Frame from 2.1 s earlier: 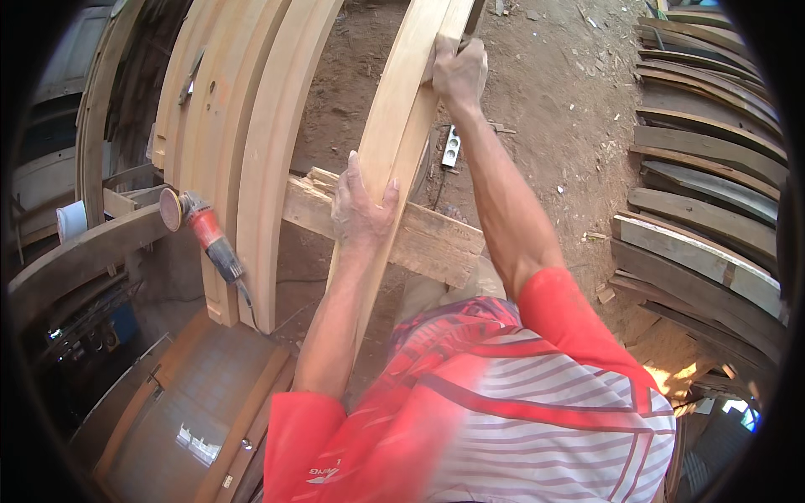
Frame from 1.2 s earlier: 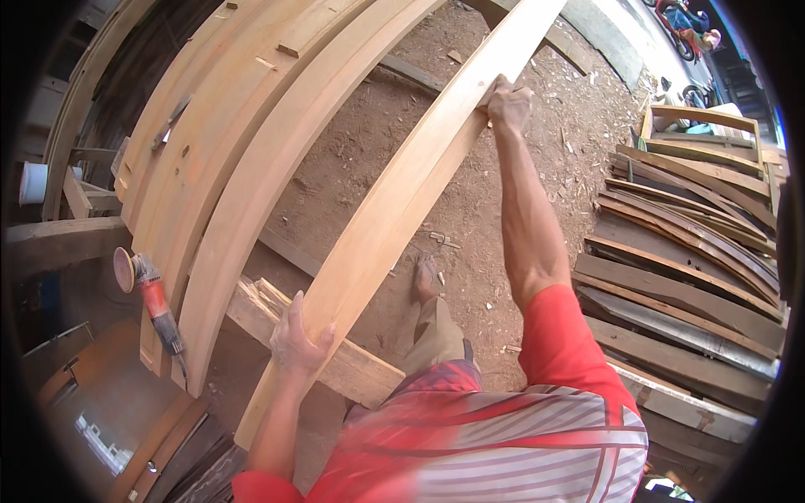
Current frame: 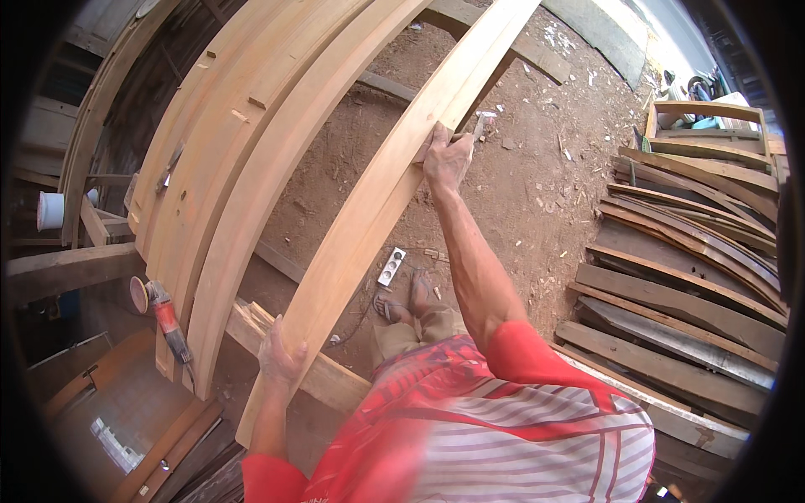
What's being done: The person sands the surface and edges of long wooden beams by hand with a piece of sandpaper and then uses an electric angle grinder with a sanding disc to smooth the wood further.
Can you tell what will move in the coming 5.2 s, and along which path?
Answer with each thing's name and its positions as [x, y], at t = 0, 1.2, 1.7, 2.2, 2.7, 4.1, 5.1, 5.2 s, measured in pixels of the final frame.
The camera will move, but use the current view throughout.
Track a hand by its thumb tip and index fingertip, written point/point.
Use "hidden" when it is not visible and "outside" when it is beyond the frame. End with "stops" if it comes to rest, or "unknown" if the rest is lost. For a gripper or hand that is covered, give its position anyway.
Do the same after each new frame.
long curved wooden beam: [390, 176] [413, 142] [418, 139] [428, 138] [433, 133] [440, 130] [443, 119] [445, 117]
sandpaper wrapped around a small block: [429, 146] [484, 65] [497, 46] [536, 0] outside [538, 3] [512, 42] [518, 45]
left hand: [305, 346]/[277, 315] [413, 161]/[382, 137] [414, 159]/[385, 137] [410, 179]/[380, 148] [405, 185]/[376, 153] [411, 178]/[382, 148] [431, 163]/[402, 110] [425, 165]/[399, 113]
right hand: [439, 124]/[449, 140] [491, 50]/[497, 67] [503, 29]/[512, 46] outside/[547, 1] outside outside/[548, 4] [523, 25]/[524, 42] [526, 26]/[514, 37]

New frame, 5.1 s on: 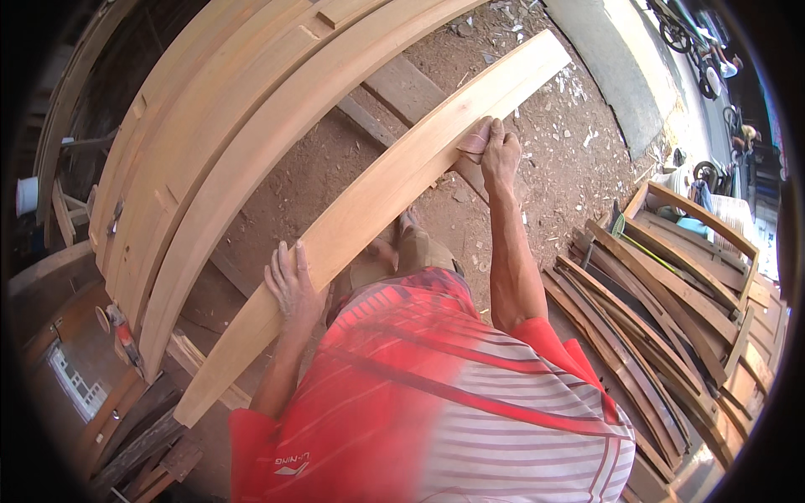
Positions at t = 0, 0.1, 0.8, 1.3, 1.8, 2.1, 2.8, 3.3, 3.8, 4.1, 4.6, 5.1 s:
long curved wooden beam: [377, 195] [374, 201] [353, 215] [321, 196] [311, 212] [311, 212] [311, 212] [311, 212] [314, 245] [318, 254] [311, 264] [307, 264]
sandpaper wrapped around a small block: [475, 138] [477, 150] [404, 151] [374, 133] [346, 184] [358, 194] [354, 217] [346, 243] [298, 202] [287, 225] [251, 270] [229, 305]
left hand: [327, 280]/[298, 241] [324, 277]/[297, 238] [322, 298]/[298, 228] [282, 262]/[265, 238] [356, 195]/[329, 187] [374, 205]/[360, 195] [373, 221]/[367, 213] [364, 246]/[341, 241] [239, 328]/[256, 320] [230, 321]/[243, 310] [237, 326]/[251, 309] [234, 328]/[243, 305]
right hand: [497, 121]/[494, 138] [497, 129]/[479, 135] [407, 126]/[387, 129] [370, 99]/[350, 110] [343, 160]/[326, 166] [346, 165]/[326, 172] [351, 204]/[336, 197] [348, 247]/[347, 231] [290, 206]/[293, 196] [286, 233]/[287, 228] [248, 278]/[254, 270] [226, 311]/[234, 301]

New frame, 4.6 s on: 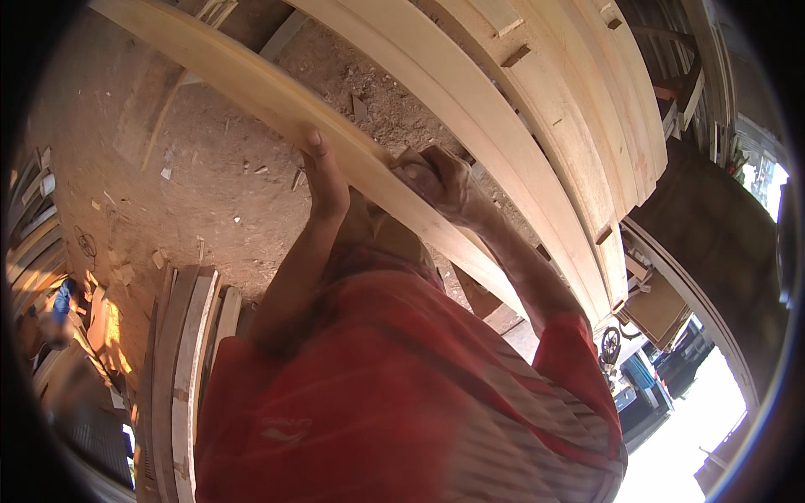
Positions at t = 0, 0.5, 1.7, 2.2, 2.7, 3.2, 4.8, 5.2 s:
long curved wooden beam: [371, 174] [376, 176] [369, 192] [352, 166] [337, 159] [313, 151] [232, 111] [218, 109]
sandpaper wrapped around a small block: [413, 170] [338, 106] [421, 221] [363, 171] [249, 102] [188, 65] [115, 32] [94, 26]
left hand: [309, 130]/[314, 116] [313, 138]/[329, 116] [320, 185]/[318, 165] [180, 101]/[195, 88] [184, 112]/[200, 98] [189, 114]/[208, 100] [109, 61]/[126, 61] [103, 64]/[123, 65]
right hand: [406, 173]/[404, 164] [332, 107]/[339, 106] [417, 223]/[416, 218] [351, 172]/[364, 170] [237, 109]/[249, 100] [169, 76]/[187, 63] [107, 35]/[130, 28] [91, 23]/[105, 20]

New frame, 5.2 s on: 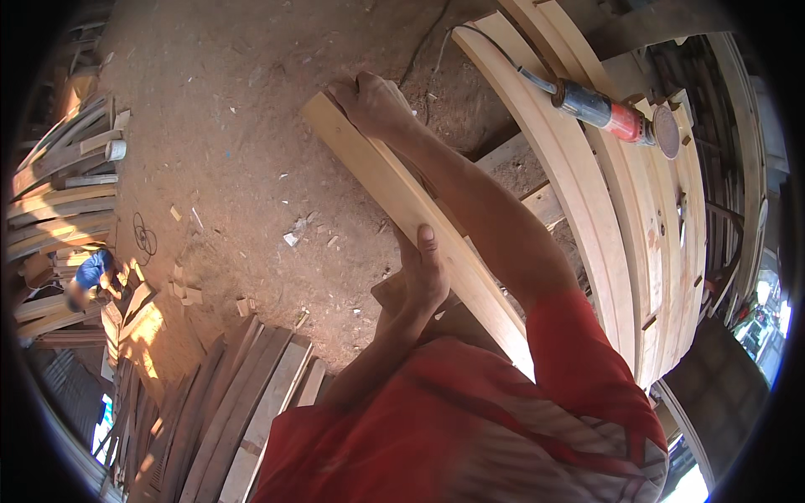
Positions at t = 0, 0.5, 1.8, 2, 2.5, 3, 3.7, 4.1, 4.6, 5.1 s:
long curved wooden beam: [484, 299] [485, 302] [492, 314] [496, 324] [482, 336] [476, 335] [521, 325] [528, 350] [520, 356] [527, 369]
sandpaper wrapped around a small block: [343, 93] [342, 93] [376, 134] [505, 285] [519, 317] [515, 315] [572, 377] [557, 357] [548, 352] [597, 413]
left hand: [425, 229]/[400, 205] [426, 231]/[406, 206] [420, 226]/[402, 197] [416, 225]/[399, 197] [378, 198]/[376, 177] [371, 187]/[375, 169] [423, 209]/[381, 183] [542, 356]/[521, 323] [515, 345]/[519, 322] [527, 355]/[488, 327]
right hand: [347, 88]/[360, 95] [337, 91]/[352, 98] [373, 138]/[375, 137] [497, 288]/[496, 283] [517, 322]/[512, 313] [515, 325]/[512, 313] [566, 383]/[565, 372] [554, 367]/[554, 353] [548, 360]/[548, 345] [595, 414]/[594, 411]

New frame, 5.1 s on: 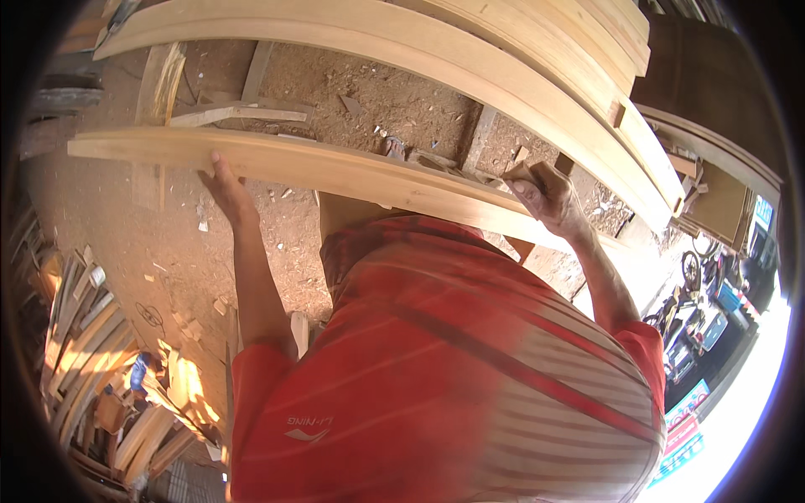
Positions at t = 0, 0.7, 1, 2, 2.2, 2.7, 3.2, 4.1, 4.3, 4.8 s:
long curved wooden beam: [396, 185] [440, 188] [440, 188] [485, 194] [491, 196] [489, 193] [491, 197] [493, 186] [496, 182] [501, 188]
sandpaper wrapped around a small block: [523, 181] [458, 194] [442, 157] [439, 161] [485, 175] [498, 180] [503, 183] [501, 173] [509, 175] [525, 176]
left hand: [214, 152]/[204, 160] [465, 224]/[463, 199] [452, 165]/[445, 141] [448, 164]/[433, 156] [497, 181]/[483, 172] [507, 184]/[511, 174] [508, 189]/[513, 177] [508, 177]/[496, 169] [515, 182]/[500, 175] [532, 183]/[520, 171]
right hand: [514, 183]/[522, 183] [437, 225]/[475, 199] [484, 234]/[504, 215] [586, 202]/[583, 209] [588, 204]/[584, 212] [589, 203]/[584, 210] [589, 205]/[584, 212] [587, 199]/[580, 206] [586, 195]/[579, 203] [590, 204]/[588, 206]

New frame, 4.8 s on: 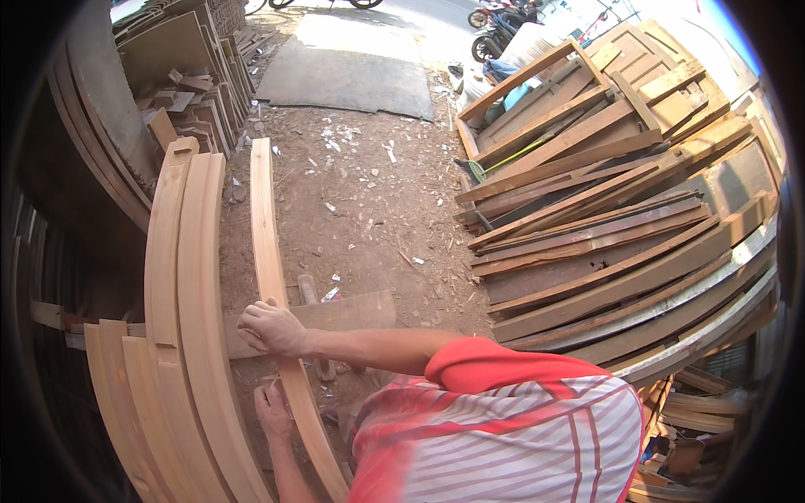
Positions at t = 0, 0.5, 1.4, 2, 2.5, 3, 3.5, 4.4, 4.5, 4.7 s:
long curved wooden beam: [296, 384] [287, 369] [284, 346] [286, 350] [291, 310] [294, 313] [297, 317] [309, 380] [312, 380] [325, 390]
sandpaper wrapped around a small block: [272, 389] [252, 321] [247, 286] [249, 247] [255, 160] [259, 154] [259, 155] [264, 299] [265, 276] [263, 252]
left hand: [272, 386]/[271, 386] [250, 312]/[255, 323] [244, 284]/[247, 296] [246, 244]/[246, 261] [248, 155]/[246, 169] [252, 147]/[249, 164] [251, 151]/[247, 166] [260, 287]/[260, 299] [260, 268]/[259, 281] [260, 254]/[260, 268]
right hand: [243, 332]/[246, 325] [244, 266]/[244, 255] [245, 271]/[244, 250] [260, 175]/[270, 156] [267, 168]/[273, 152] unknown

